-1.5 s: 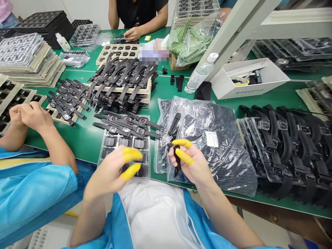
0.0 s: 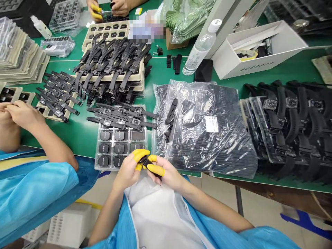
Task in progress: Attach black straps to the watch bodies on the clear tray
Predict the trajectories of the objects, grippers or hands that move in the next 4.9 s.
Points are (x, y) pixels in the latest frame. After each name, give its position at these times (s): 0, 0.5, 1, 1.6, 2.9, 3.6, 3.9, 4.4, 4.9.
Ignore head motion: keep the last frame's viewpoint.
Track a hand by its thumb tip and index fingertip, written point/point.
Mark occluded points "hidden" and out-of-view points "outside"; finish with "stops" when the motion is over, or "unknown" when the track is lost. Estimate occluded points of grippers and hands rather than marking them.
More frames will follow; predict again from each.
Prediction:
black watch body: (143, 159) (143, 160) (144, 161) (118, 154) (143, 165) (144, 164) (143, 163) (124, 143) (136, 133)
black perforated watch strap: (154, 171) (154, 171) (156, 172) (134, 159) (148, 179) (147, 179) (144, 182) (110, 141) (115, 126)
black buckle watch strap: hidden hidden hidden (146, 165) (152, 172) (153, 171) (153, 170) (145, 146) (148, 136)
left hand: (138, 163)/(150, 153) (142, 167)/(149, 152) (143, 167)/(150, 155) (121, 155)/(120, 151) (142, 170)/(149, 155) (142, 170)/(147, 157) (142, 171)/(148, 156) (108, 147)/(119, 143) (119, 129)/(124, 127)
right hand: (147, 165)/(148, 168) (148, 163)/(149, 167) (147, 163)/(149, 167) (144, 167)/(147, 172) (146, 165)/(148, 168) (143, 167)/(146, 168) (143, 167)/(146, 169) (150, 151)/(151, 153) (153, 136)/(153, 136)

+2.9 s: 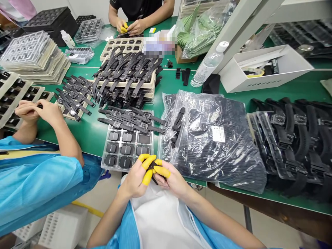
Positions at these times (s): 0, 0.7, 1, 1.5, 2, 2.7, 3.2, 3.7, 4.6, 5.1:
black watch body: (150, 165) (150, 164) (150, 164) (133, 143) (144, 135) stops
black watch body: (127, 137) (127, 137) (127, 137) (127, 137) (127, 137) (126, 137) (125, 152) (148, 162) stops
black perforated watch strap: (154, 178) (153, 180) (150, 181) (119, 141) (125, 127) (119, 125) stops
black buckle watch strap: (159, 173) (159, 173) (159, 171) (152, 148) (156, 140) stops
black perforated watch strap: (178, 118) (178, 118) (178, 118) (178, 118) (178, 118) (184, 111) (202, 134) (157, 173) (159, 172) (159, 172)
left hand: (148, 171)/(156, 157) (147, 171)/(154, 159) (147, 172)/(155, 158) (117, 146)/(127, 143) (128, 130)/(132, 129) (126, 138)/(126, 137) (127, 152)/(128, 149) (142, 167)/(154, 156) (144, 166)/(155, 157) (144, 166)/(154, 156)
right hand: (153, 166)/(154, 170) (150, 167)/(152, 170) (150, 167)/(151, 171) (157, 154)/(157, 156) (160, 140)/(160, 140) (176, 111)/(182, 106) (202, 116)/(191, 125) (151, 166)/(149, 171) (153, 166)/(153, 172) (155, 164)/(155, 169)

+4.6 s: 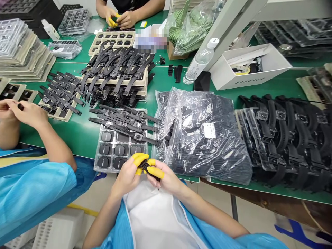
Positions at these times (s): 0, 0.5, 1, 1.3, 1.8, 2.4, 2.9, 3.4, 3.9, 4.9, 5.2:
black watch body: (143, 164) (144, 164) (144, 165) (138, 164) (99, 152) (143, 168) (144, 167) (142, 168) (141, 169) (118, 136) (121, 138)
black perforated watch strap: (154, 175) (154, 175) (154, 176) (155, 177) (122, 164) (143, 181) (145, 179) hidden hidden (100, 129) (106, 131)
black buckle watch strap: hidden hidden hidden hidden (148, 172) (153, 178) (153, 176) (150, 174) (150, 175) (133, 140) (134, 142)
left hand: (139, 167)/(149, 157) (139, 167)/(148, 156) (142, 171)/(149, 159) (141, 169)/(144, 159) (109, 151)/(105, 147) (134, 172)/(148, 159) (140, 173)/(149, 159) (139, 174)/(149, 161) (139, 174)/(147, 162) (108, 134)/(113, 135) (127, 148)/(126, 146)
right hand: (147, 167)/(147, 173) (149, 165)/(149, 170) (146, 166)/(149, 172) (148, 165)/(147, 169) (142, 174)/(147, 175) (144, 172)/(146, 175) (146, 168)/(148, 172) (142, 171)/(146, 173) (141, 168)/(143, 172) (140, 142)/(140, 140) (138, 148)/(139, 149)

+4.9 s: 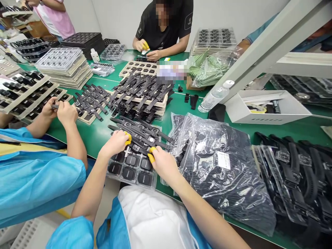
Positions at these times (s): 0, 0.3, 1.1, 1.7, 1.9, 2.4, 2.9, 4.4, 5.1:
black watch body: (121, 143) (121, 143) (121, 143) (120, 143) (119, 144) (115, 156) (149, 170) (154, 180) (153, 181)
black watch straps: hidden hidden hidden (194, 138) (194, 137) (196, 131) (163, 189) (169, 197) (167, 199)
left hand: (124, 141)/(127, 143) (141, 157)/(140, 156) (146, 171)/(145, 179) (118, 149)/(121, 146) (118, 147)/(118, 147) (115, 160)/(114, 154) (148, 176)/(156, 166) (152, 185)/(160, 176) (151, 186)/(160, 179)
right hand: (152, 155)/(152, 154) (151, 159)/(151, 161) (148, 177)/(150, 182) (191, 152)/(189, 145) (191, 137)/(195, 135) (191, 129)/(196, 128) (160, 177)/(156, 183) (157, 178)/(157, 188) (156, 181)/(156, 189)

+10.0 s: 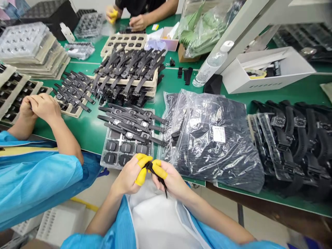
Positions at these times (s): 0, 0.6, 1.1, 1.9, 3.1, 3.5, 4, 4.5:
black watch straps: (160, 178) (161, 179) (159, 180) (160, 181) (161, 180) (162, 181) (166, 179) (170, 178)
right hand: (153, 164)/(152, 173) (154, 163)/(153, 173) (150, 168)/(151, 174) (150, 166)/(152, 176) (154, 166)/(153, 176) (156, 166)/(155, 177) (158, 162)/(157, 174) (163, 162)/(165, 178)

